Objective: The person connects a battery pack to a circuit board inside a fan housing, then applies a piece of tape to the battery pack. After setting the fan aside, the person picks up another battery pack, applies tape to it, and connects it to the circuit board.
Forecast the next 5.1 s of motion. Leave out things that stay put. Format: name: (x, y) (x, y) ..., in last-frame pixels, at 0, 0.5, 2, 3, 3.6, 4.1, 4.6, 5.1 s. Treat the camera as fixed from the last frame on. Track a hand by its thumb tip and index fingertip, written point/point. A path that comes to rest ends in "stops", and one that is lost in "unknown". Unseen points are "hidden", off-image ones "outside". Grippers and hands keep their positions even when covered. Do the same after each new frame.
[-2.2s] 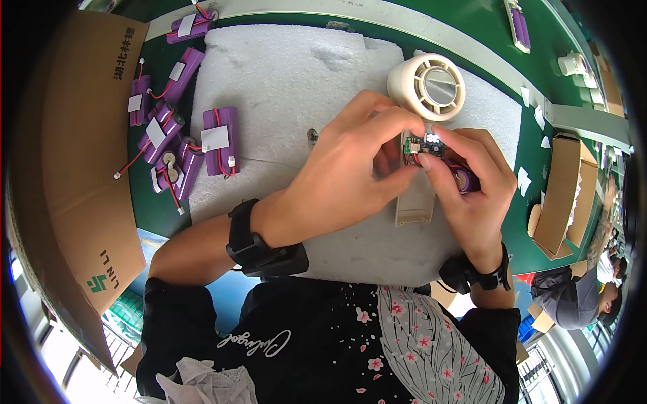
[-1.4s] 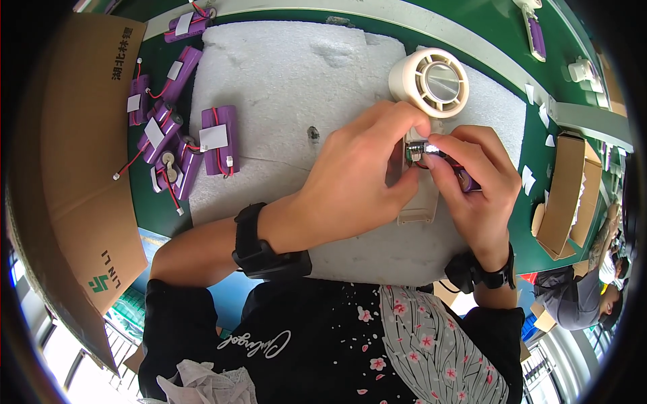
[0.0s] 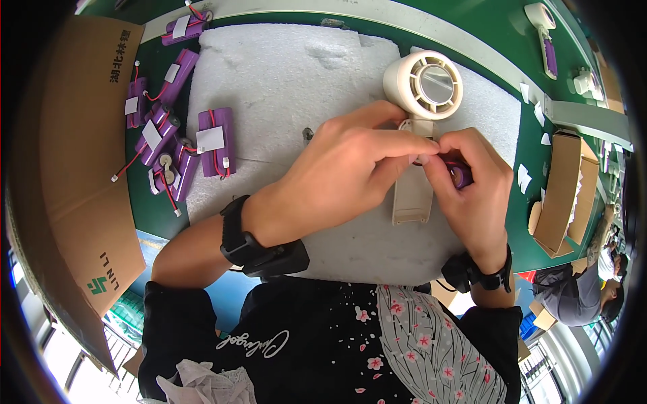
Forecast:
white handheld fan housing: (420, 119) (403, 98) hidden (396, 103) (389, 103) (391, 103) (398, 103) (398, 103)
purple battery pack: (460, 175) (442, 165) (440, 170) (437, 172) (437, 166) (438, 172) (451, 195) (456, 204)
white tape backing paper: hidden hidden (455, 159) (450, 161) (614, 158) hidden hidden hidden
left hand: (402, 155)/(434, 145) (380, 142)/(418, 123) unknown
right hand: (426, 158)/(443, 147) (417, 184)/(442, 152) (464, 178)/(468, 167) (465, 174)/(470, 167) (573, 148)/(572, 138) (429, 190)/(429, 149) (450, 204)/(427, 150) (461, 264)/(430, 163)

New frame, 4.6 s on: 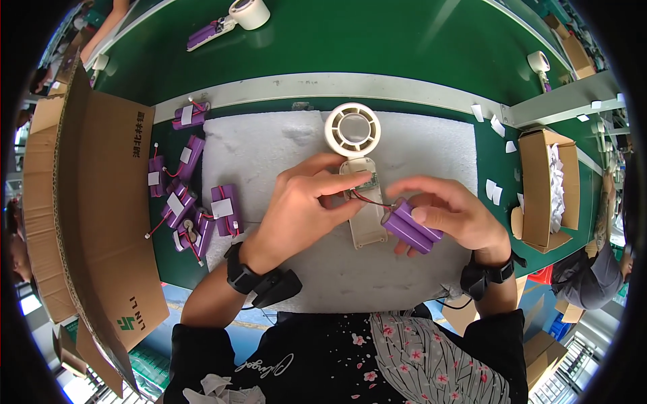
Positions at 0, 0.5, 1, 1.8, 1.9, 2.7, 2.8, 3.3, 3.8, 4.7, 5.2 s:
white handheld fan housing: (358, 162) (361, 161) (366, 164) (367, 165) (368, 166) (380, 179) (384, 180) (392, 153) (441, 5) stops
purple battery pack: (411, 226) (412, 232) (388, 241) (376, 225) (378, 225) (382, 231) (385, 231) (396, 207) (434, 19) stops
purple battery pack: (225, 210) (225, 210) (225, 210) (225, 210) (225, 210) (225, 210) (225, 210) (225, 210) (223, 206) (385, 180) (399, 155)
left hand: (352, 202)/(366, 176) (353, 203)/(369, 176) (349, 200)/(365, 179) (345, 198)/(365, 180) (348, 198)/(368, 179) (360, 223)/(371, 181) (361, 224)/(373, 182) (366, 207)/(376, 168) (254, 235)/(242, 212) outside (415, 287)/(430, 279)
right hand: (409, 234)/(387, 194) (428, 281)/(386, 205) (398, 273)/(375, 212) (386, 255)/(373, 217) (388, 255)/(375, 219) (379, 251)/(373, 209) (377, 248)/(370, 203) (385, 232)/(374, 189) (390, 174)/(385, 155) (366, 191)/(372, 170) (380, 175)/(383, 144)

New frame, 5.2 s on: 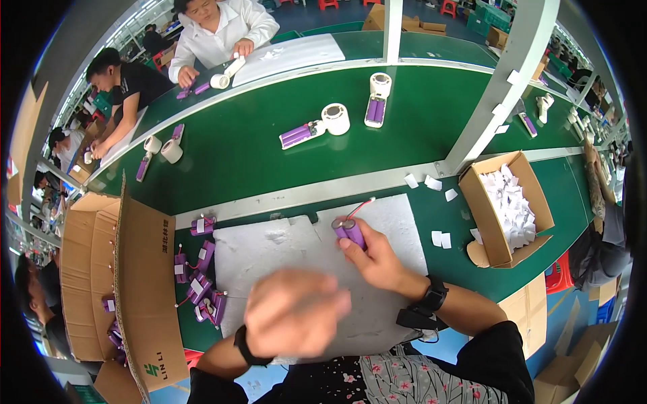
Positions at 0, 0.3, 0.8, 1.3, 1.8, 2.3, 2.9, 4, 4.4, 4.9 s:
purple battery pack: (350, 234) (339, 228) (348, 242) (345, 243) (346, 245) (345, 245) (342, 242) (343, 244) (349, 246) (316, 232)
left hand: (338, 309)/(335, 297) (346, 242)/(338, 213) (348, 249)/(347, 223) (348, 249)/(348, 224) (351, 251)/(352, 227) (350, 251)/(354, 228) (346, 247)/(351, 225) (356, 255)/(350, 222) (359, 259)/(355, 226) (309, 230)/(328, 223)
right hand: (338, 252)/(337, 229) (339, 247)/(341, 210) (352, 257)/(359, 262) (355, 261)/(354, 262) (356, 258)/(356, 270) (356, 256)/(357, 269) (352, 251)/(359, 268) (358, 253)/(359, 264) (360, 259)/(364, 266) (473, 170)/(475, 178)

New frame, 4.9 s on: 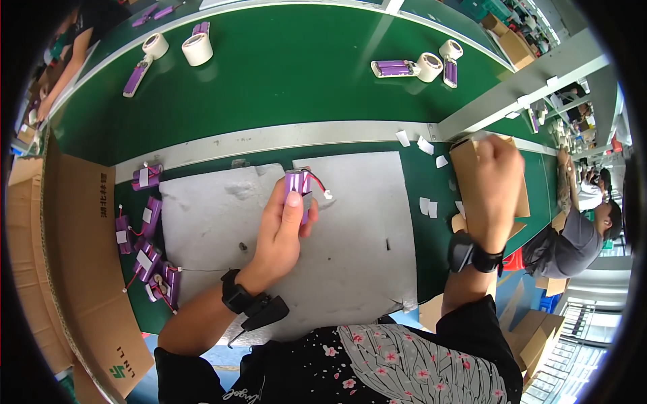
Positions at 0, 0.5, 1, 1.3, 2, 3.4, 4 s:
purple battery pack: (296, 192) (306, 189) (310, 190) (310, 191) (316, 193) (320, 195) (321, 196)
bunch of white paper scraps: (429, 207) (429, 207) (429, 207) (429, 207) (429, 207) (418, 198) hidden
left hand: (290, 190)/(308, 179) (307, 190)/(322, 183) (313, 191)/(324, 181) (314, 193)/(324, 181) (322, 195)/(327, 180) (329, 198)/(331, 181) (331, 200)/(332, 185)
right hand: (476, 150)/(474, 158) (449, 195)/(457, 186) (453, 194)/(456, 180) (455, 191)/(456, 174) (433, 141)/(432, 126) (424, 202)/(415, 169) (420, 195)/(416, 167)

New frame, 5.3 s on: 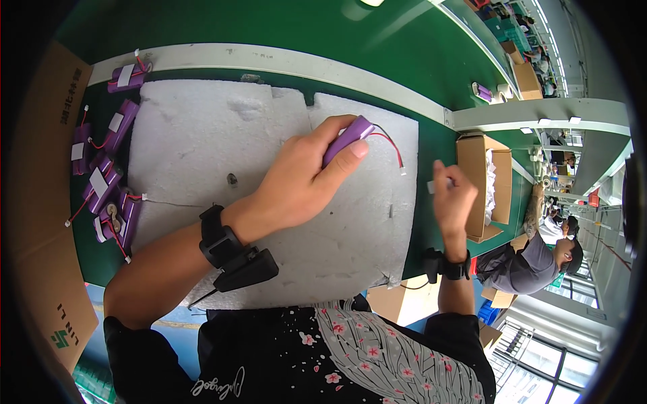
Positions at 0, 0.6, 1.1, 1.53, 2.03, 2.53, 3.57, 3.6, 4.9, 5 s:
left hand: (366, 145)/(354, 129) (364, 146)/(355, 131) (366, 147)/(356, 131) (367, 148)/(357, 132) (369, 150)/(357, 134) (364, 147)/(355, 130) (344, 124)/(358, 130) (344, 124)/(358, 130) (336, 144)/(349, 114) (336, 147)/(347, 118)
right hand: (441, 161)/(444, 179) (504, 166)/(503, 171) (475, 168)/(476, 169) (476, 164)/(478, 170) (477, 164)/(478, 170) (475, 162)/(478, 163) (345, 174)/(350, 150) (345, 174)/(350, 150) (380, 142)/(385, 127) (376, 147)/(381, 132)

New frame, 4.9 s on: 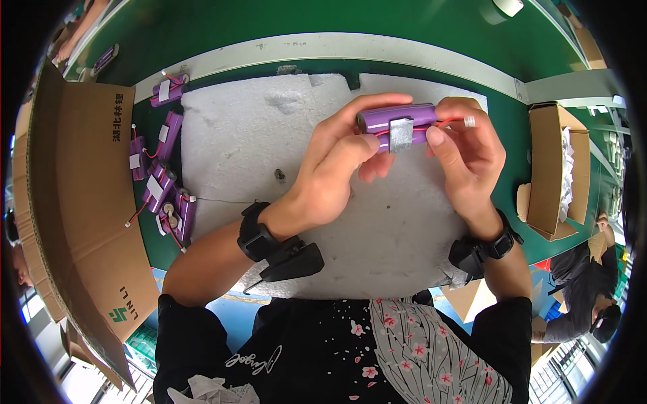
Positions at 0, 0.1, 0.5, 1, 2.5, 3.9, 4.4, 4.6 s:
right hand: (436, 128)/(440, 109) (432, 134)/(436, 115) (438, 133)/(440, 128) (439, 133)/(444, 128) (436, 126)/(430, 118) (435, 129)/(423, 118) (433, 135)/(421, 124) (433, 136)/(420, 126)

